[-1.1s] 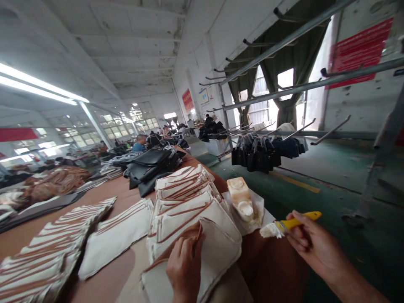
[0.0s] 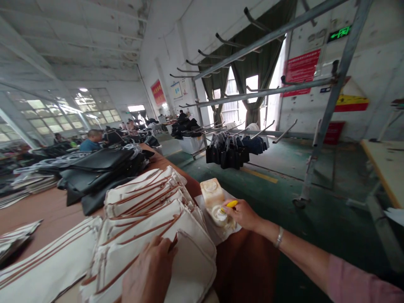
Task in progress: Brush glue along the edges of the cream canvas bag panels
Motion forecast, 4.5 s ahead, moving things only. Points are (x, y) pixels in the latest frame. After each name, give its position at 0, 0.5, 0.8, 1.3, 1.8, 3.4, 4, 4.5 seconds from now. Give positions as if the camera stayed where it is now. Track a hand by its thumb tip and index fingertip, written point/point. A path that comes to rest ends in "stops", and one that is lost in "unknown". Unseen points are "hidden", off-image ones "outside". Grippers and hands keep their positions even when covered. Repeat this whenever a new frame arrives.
yellow-handled glue brush: (229, 206) (233, 222) (236, 221) (216, 234) (211, 240) (276, 209) (232, 226) (203, 225)
cream canvas bag panel: (177, 271) (175, 277) (173, 286) (176, 298) outside outside stops
cream canvas bag panel: hidden hidden hidden hidden hidden outside (179, 288) (197, 295)
left hand: (172, 247)/(172, 258) (177, 248)/(177, 251) (177, 252)/(178, 249) (182, 264)/(186, 259) (188, 272)/(191, 269) outside (171, 246)/(168, 254) (191, 264)/(189, 261)
right hand: (225, 209)/(224, 210) (230, 223)/(227, 224) (235, 221)/(231, 222) (211, 230)/(212, 235) (210, 232)/(211, 239) (281, 194)/(280, 204) (235, 210)/(234, 220) (202, 211)/(207, 221)

